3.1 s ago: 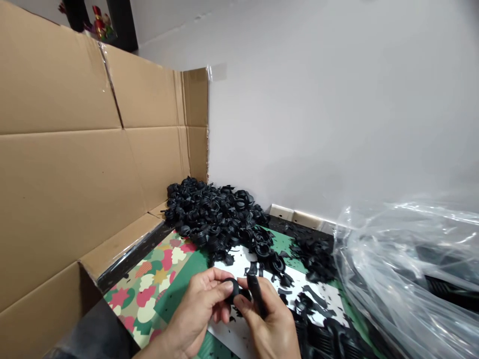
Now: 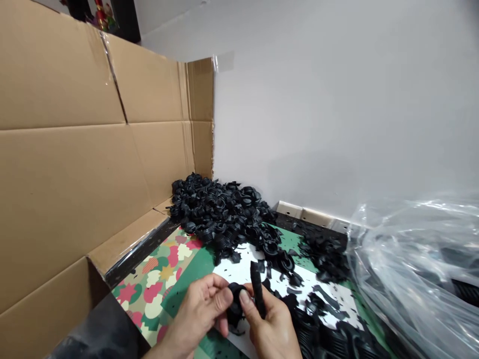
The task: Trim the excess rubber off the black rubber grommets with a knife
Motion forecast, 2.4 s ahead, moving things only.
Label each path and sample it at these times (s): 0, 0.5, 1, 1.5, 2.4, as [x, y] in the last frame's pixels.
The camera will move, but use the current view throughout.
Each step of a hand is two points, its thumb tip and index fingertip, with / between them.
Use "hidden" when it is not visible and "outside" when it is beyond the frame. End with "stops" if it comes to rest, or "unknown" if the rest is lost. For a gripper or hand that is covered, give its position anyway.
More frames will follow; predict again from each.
left hand: [234, 285]/[230, 295] [228, 287]/[236, 298] [233, 289]/[235, 302] [235, 290]/[236, 305] [227, 288]/[230, 305]
right hand: [238, 287]/[234, 296] [246, 285]/[246, 303] stops

